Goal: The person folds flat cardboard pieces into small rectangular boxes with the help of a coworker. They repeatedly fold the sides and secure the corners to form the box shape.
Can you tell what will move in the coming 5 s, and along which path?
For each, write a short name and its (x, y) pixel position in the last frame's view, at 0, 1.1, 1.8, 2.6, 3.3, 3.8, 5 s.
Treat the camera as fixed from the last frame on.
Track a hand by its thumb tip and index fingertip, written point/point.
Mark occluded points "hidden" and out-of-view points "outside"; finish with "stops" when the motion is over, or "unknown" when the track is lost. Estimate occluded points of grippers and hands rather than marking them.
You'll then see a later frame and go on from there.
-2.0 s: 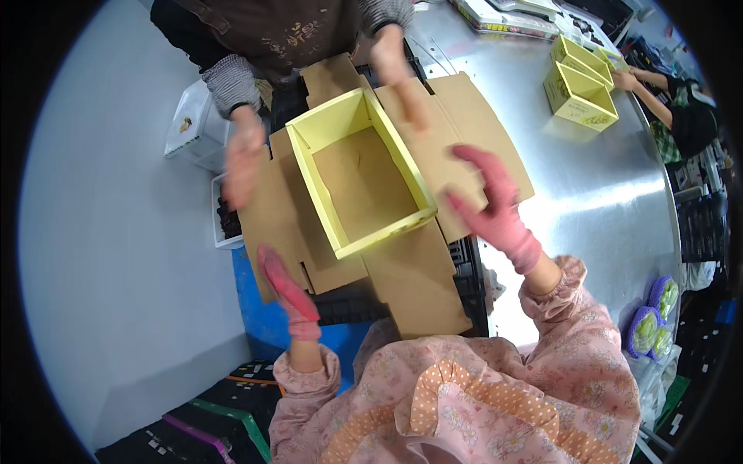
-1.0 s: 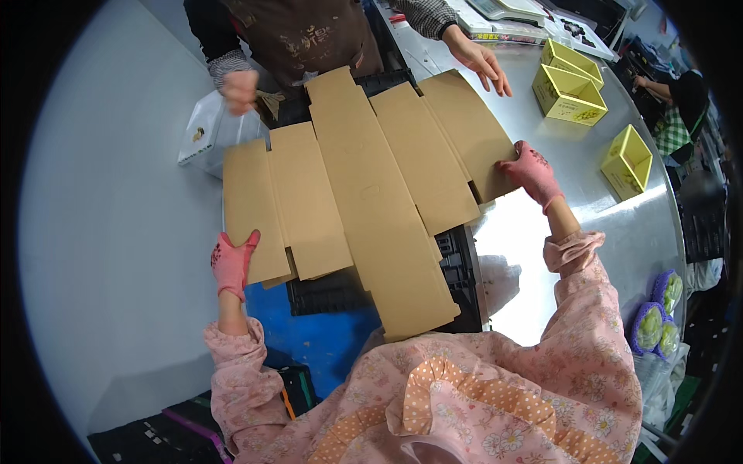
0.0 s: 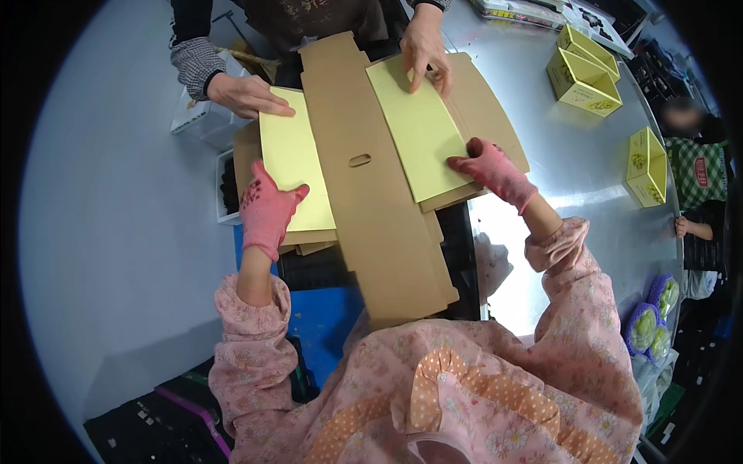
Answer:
yellow cardboard box: (362, 168) (349, 132) (358, 123) (350, 121) (346, 124) (353, 148) (354, 166)
left hand: (311, 183)/(275, 157) (368, 181)/(346, 169) (383, 171)/(347, 169) (331, 157)/(297, 136) (352, 201)/(333, 176) (385, 213)/(385, 194) (385, 198)/(389, 176)
right hand: (451, 159)/(466, 156) (390, 176)/(396, 149) (457, 258)/(425, 261) (386, 164)/(402, 106) (394, 174)/(379, 148) (397, 193)/(385, 142) (391, 155)/(372, 78)

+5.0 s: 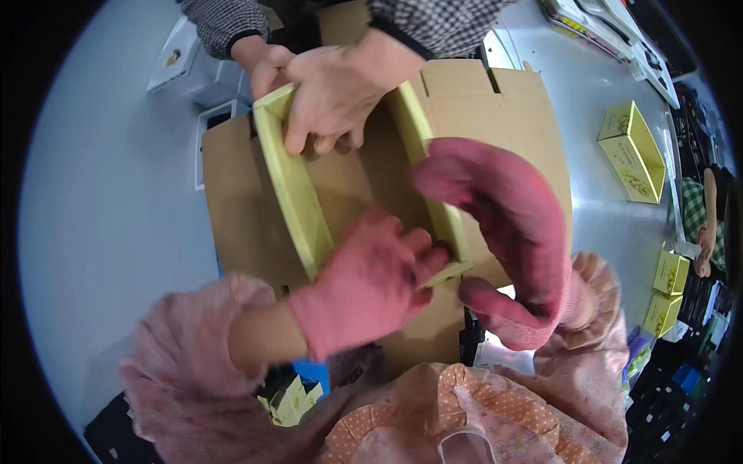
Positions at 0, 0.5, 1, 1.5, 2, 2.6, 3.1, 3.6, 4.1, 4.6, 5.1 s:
yellow cardboard box: (360, 186) (367, 199) (369, 176) (667, 148) stops
yellow cardboard box: (470, 122) (470, 122) (470, 122) (470, 122) (410, 229) (402, 261) (406, 256) (405, 298) (407, 278) (395, 245) (417, 273)
left hand: (412, 297)/(418, 258) (341, 276)/(339, 246) (324, 247)/(332, 219) (217, 248)/(238, 202) (246, 231)/(222, 231) (336, 244)/(316, 216) (320, 245)/(286, 232) (359, 285)/(365, 237) (348, 290)/(346, 264) (403, 256)/(380, 242) (389, 270)/(365, 267)
right hand: (449, 302)/(457, 166) (399, 328)/(363, 276) (388, 305)/(375, 274) (559, 207)/(555, 174) (542, 197)/(553, 196) (453, 242)/(464, 215) (496, 228)/(515, 205) (459, 286)/(462, 245) (464, 259)/(471, 238) (395, 247)/(398, 222) (452, 340)/(429, 337)

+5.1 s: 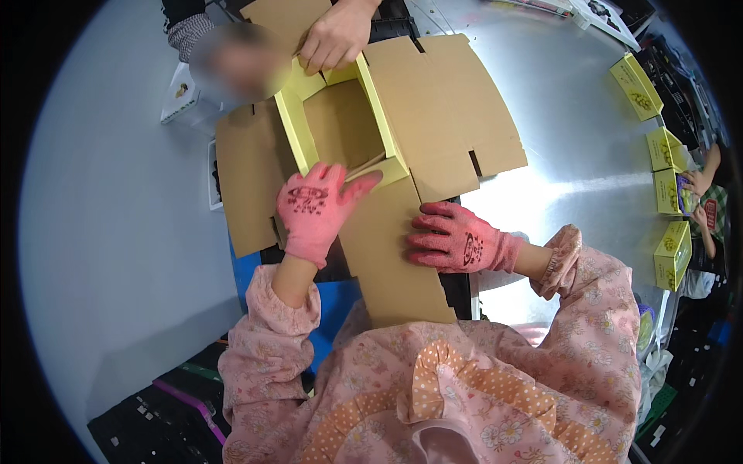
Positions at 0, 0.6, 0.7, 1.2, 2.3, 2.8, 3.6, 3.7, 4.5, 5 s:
yellow cardboard box: (340, 125) (329, 106) (328, 107) (330, 102) (334, 129) (330, 136) (368, 147) (361, 140) (609, 64) (609, 64)
left hand: (353, 187)/(332, 185) (326, 164)/(298, 139) (331, 158)/(311, 136) (340, 179)/(329, 163) (355, 237)/(388, 209) (342, 242)/(328, 199) (344, 191)/(339, 176) (340, 187)/(332, 171) (271, 192)/(280, 175) (262, 190)/(233, 187)
right hand: (434, 265)/(405, 257) (379, 146)/(394, 103) (387, 162)/(389, 106) (396, 169)/(388, 146) (370, 203)/(384, 124) (368, 209)/(364, 194) (394, 207)/(369, 215) (393, 201)/(373, 211) (512, 86)/(499, 75) (469, 108)/(483, 92)

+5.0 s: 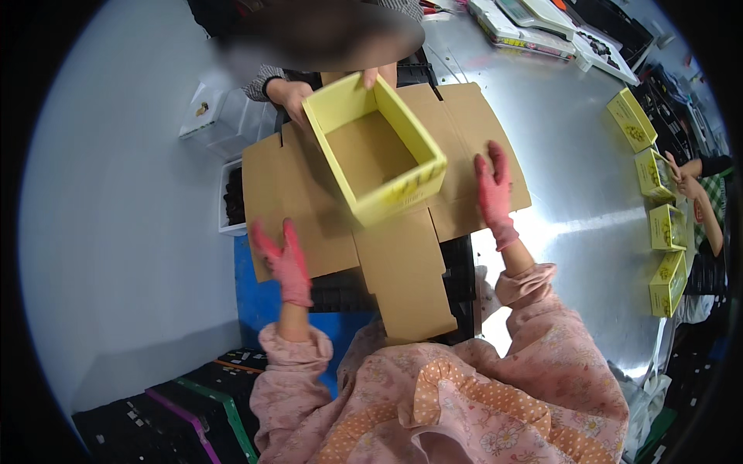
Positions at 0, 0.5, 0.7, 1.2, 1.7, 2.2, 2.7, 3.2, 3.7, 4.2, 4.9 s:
yellow cardboard box: (392, 232) (377, 198) (378, 202) (380, 195) (373, 198) (374, 195) (374, 169) (366, 143) (367, 139) (357, 143) (360, 153)
left hand: (287, 223)/(258, 216) (257, 233)/(236, 239) (256, 231)/(230, 224) (271, 225)/(255, 210) (328, 240)/(291, 212) (319, 227)/(283, 210) (343, 268)/(359, 220) (376, 206)/(362, 165) (372, 203)/(354, 188) (332, 182)/(329, 161) (370, 235)/(373, 212)
right hand: (476, 159)/(489, 143) (508, 180)/(518, 185) (511, 186)/(524, 190) (519, 181)/(524, 186) (425, 208)/(436, 198) (464, 200)/(479, 185) (446, 195)/(425, 178) (394, 185)/(405, 169) (452, 269)/(420, 261) (400, 135)/(394, 118) (413, 221)/(400, 208)

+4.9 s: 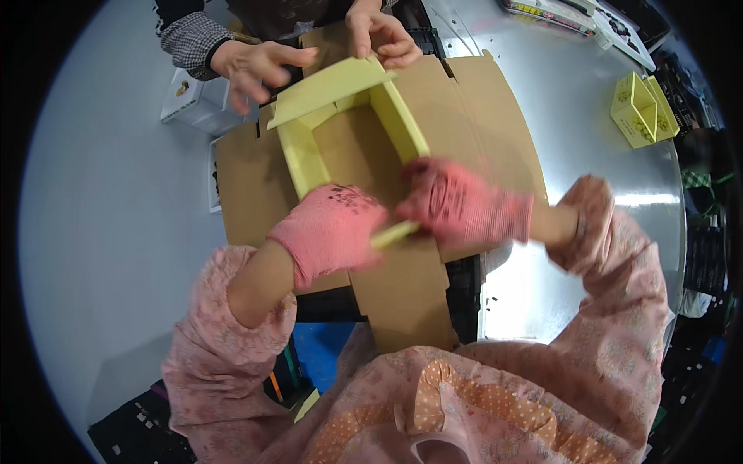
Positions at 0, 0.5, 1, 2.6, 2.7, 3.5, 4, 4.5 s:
yellow cardboard box: (354, 151) (361, 206) (362, 209) (383, 207) (389, 207) (429, 181) (597, 65) (597, 65)
yellow cardboard box: (401, 255) (401, 255) (401, 255) (401, 255) (401, 255) (401, 255) (401, 255) (408, 183)
left hand: (370, 254)/(373, 222) (399, 303)/(415, 238) (382, 309)/(407, 245) (334, 259)/(328, 228) (344, 257)/(338, 227) (369, 227)/(360, 199) (279, 225)/(243, 217) (268, 212)/(243, 216)
right hand: (420, 232)/(405, 217) (413, 255)/(427, 167) (444, 247)/(423, 160) (381, 281)/(372, 244) (380, 286)/(371, 250) (382, 285)/(370, 265) (490, 163)/(496, 130) (526, 153)/(537, 147)

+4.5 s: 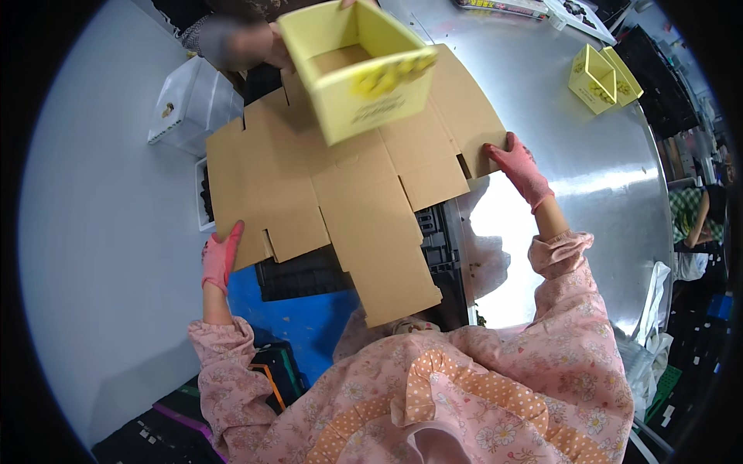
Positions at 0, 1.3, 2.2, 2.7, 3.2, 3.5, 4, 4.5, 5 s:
yellow cardboard box: (358, 186) (349, 175) (325, 147) (321, 122) (335, 124) (329, 127) (330, 121) (333, 124) (328, 119)
left hand: (243, 225)/(223, 230) (296, 194)/(259, 156) (314, 190)/(298, 171) (355, 185)/(330, 173) (354, 182)/(330, 180) (324, 173)/(317, 167) (330, 163)/(308, 139) (358, 208)/(336, 182) (394, 197)/(391, 178)
right hand: (488, 147)/(502, 142) (420, 152)/(436, 132) (389, 174)/(383, 156) (368, 171)/(358, 149) (442, 255)/(412, 244) (382, 153)/(368, 136) (373, 163)/(356, 118) (397, 181)/(377, 161) (395, 188)/(380, 141)

